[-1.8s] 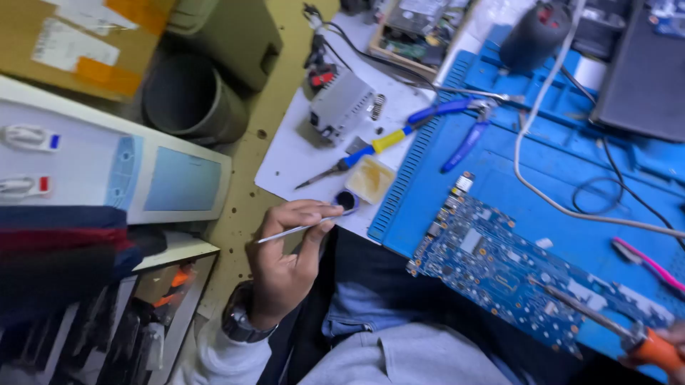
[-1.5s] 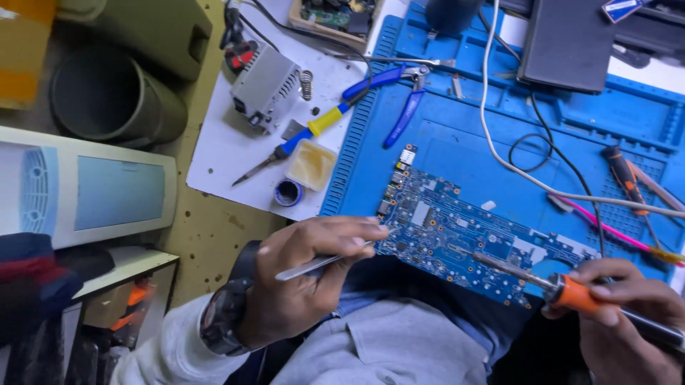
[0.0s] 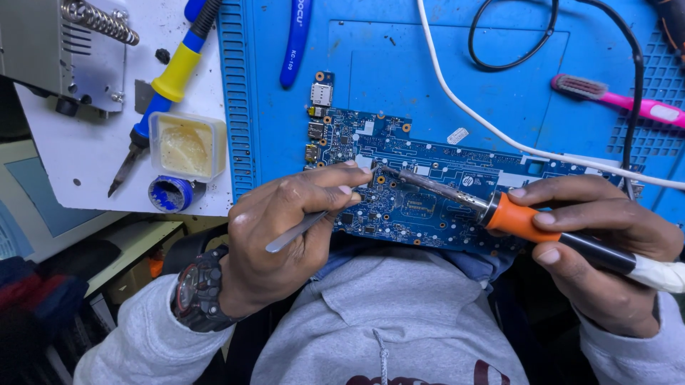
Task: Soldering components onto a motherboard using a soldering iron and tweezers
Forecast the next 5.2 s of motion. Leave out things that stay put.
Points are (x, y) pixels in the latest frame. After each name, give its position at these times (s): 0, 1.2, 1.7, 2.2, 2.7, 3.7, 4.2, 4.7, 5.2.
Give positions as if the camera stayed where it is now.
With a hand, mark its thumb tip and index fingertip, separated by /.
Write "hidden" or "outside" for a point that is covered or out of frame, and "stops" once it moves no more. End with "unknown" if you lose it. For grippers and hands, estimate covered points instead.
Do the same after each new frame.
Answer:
orange-handled soldering iron: (516, 218) (505, 216) (506, 214) (492, 236) (494, 236) (505, 239) (502, 237) stops
metal tweezers: (315, 217) (315, 220) (313, 218) (310, 225) (313, 231) (325, 233) (326, 235) (326, 235) (320, 238)
left hand: (331, 189)/(340, 201) (338, 190)/(339, 201) (335, 188)/(338, 199) (329, 190)/(337, 204) (319, 202)/(334, 214) (324, 201)/(347, 210) (329, 198)/(347, 208) (324, 195)/(346, 209) (315, 200)/(341, 211)
right hand: (540, 243)/(543, 221) (528, 244)/(531, 219) (530, 243)/(534, 219) (512, 270)/(514, 245) (512, 267)/(514, 247) (526, 274)/(532, 252) (526, 272)/(529, 247) stops

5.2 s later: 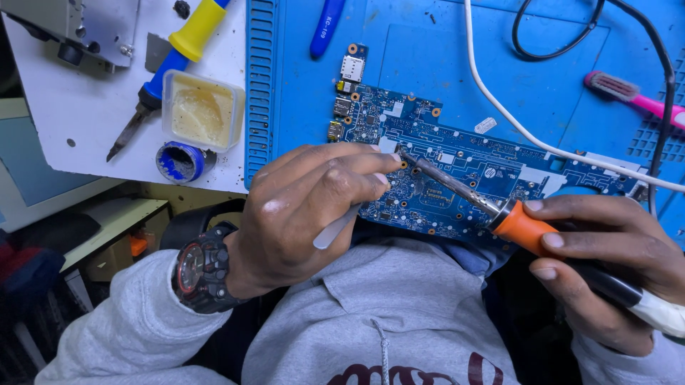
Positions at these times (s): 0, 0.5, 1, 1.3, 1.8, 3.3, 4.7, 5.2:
orange-handled soldering iron: (523, 228) (525, 222) (525, 226) (523, 229) (522, 232) (524, 239) (529, 237) (533, 238)
metal tweezers: (349, 215) (348, 215) (348, 215) (347, 215) (345, 215) (355, 227) (345, 229) (345, 229)
left hand: (345, 175)/(375, 188) (351, 171)/(374, 188) (349, 169)/(374, 187) (346, 172)/(375, 187) (346, 171)/(372, 188) (379, 187)/(378, 200) (376, 192)/(373, 200) (372, 189)/(372, 198)
right hand: (545, 262)/(553, 239) (546, 258)/(558, 234) (545, 261)/(555, 235) (544, 264)/(553, 240) (543, 268)/(550, 245) (548, 278)/(553, 252) (553, 275)/(563, 252) (562, 272)/(568, 250)

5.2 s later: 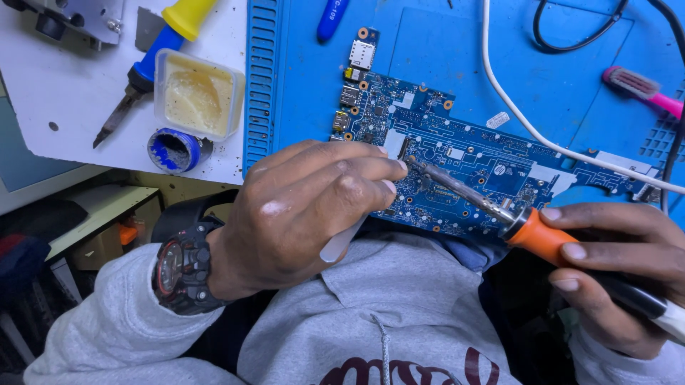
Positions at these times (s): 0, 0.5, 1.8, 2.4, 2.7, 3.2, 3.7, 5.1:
orange-handled soldering iron: (541, 237) (606, 301) (663, 274) (616, 256) (595, 244) (597, 246) (581, 218) (568, 224)
metal tweezers: (354, 228) (294, 275) (331, 158) hidden hidden hidden (341, 166) (340, 186)
left hand: (384, 186)/(384, 195) (353, 234)/(338, 230) (331, 184)/(333, 184) (332, 185)/(332, 189) (327, 184)/(329, 189) (331, 181)/(327, 189) (344, 190)/(340, 174) (330, 188)/(368, 150)
right hand: (569, 272)/(577, 250) (593, 338)/(652, 296) (666, 289)/outside (638, 273)/(642, 242) (610, 256)/(622, 270) (617, 260)/(625, 271) (596, 218)/(627, 236) (576, 244)/(612, 245)

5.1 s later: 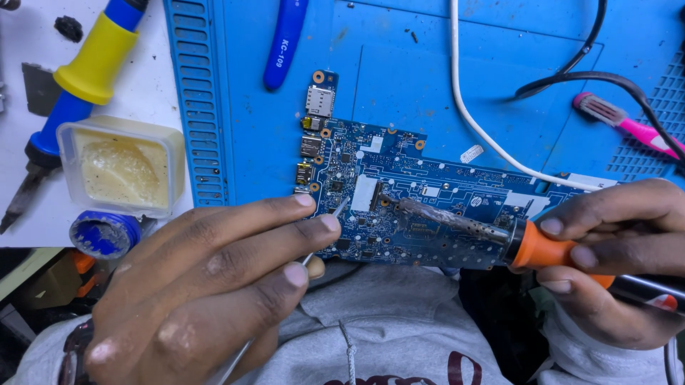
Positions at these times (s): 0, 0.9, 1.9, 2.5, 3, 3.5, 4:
orange-handled soldering iron: (541, 248) (542, 245) (541, 246) (536, 255) (540, 249) (535, 258) (553, 260)
metal tweezers: (303, 264) (306, 266) (305, 266) (304, 261) (304, 262) (303, 261) (221, 360)
left hand: (292, 267)/(331, 217) (298, 268)/(336, 224) (297, 267)/(334, 228) (305, 274)/(309, 271) (305, 267)/(314, 267) (308, 272)/(309, 268) (258, 305)/(277, 293)
right hand: (550, 271)/(583, 268) (555, 277)/(582, 262) (552, 279)/(580, 265) (545, 283)/(573, 273) (550, 278)/(575, 265) (542, 289)/(573, 279) (567, 288)/(596, 275)

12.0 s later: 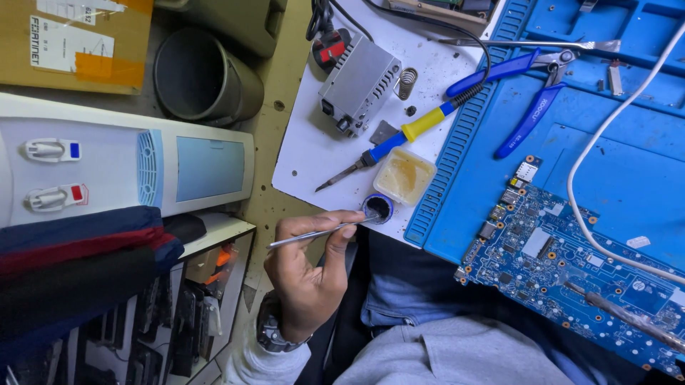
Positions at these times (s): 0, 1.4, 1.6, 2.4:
metal tweezers: (323, 232) (320, 263) (333, 280) (507, 340)
left hand: (345, 226)/(333, 228) (341, 268)/(311, 259) (355, 284)/(324, 277) outside

